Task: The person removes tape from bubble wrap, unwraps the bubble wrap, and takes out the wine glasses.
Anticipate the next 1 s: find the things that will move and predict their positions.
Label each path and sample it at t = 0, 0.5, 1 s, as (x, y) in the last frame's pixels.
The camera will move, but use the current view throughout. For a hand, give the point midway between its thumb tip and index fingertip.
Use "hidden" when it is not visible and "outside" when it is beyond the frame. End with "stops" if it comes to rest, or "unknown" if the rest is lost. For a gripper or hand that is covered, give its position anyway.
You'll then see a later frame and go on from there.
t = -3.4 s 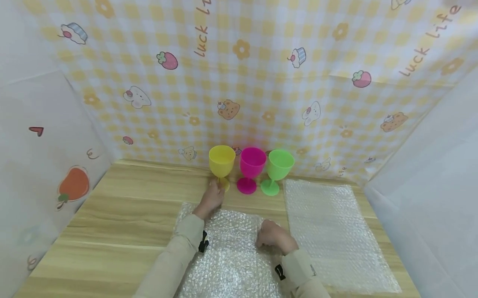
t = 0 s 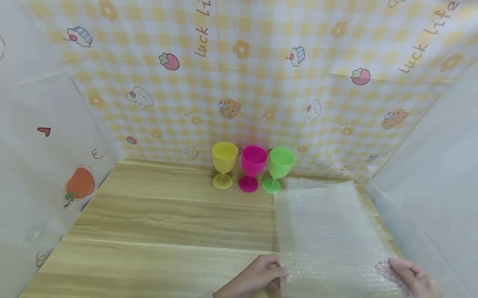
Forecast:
clear bubble wrap sheet: (330, 242) (339, 232) hidden
left hand: (283, 278) (305, 257) unknown

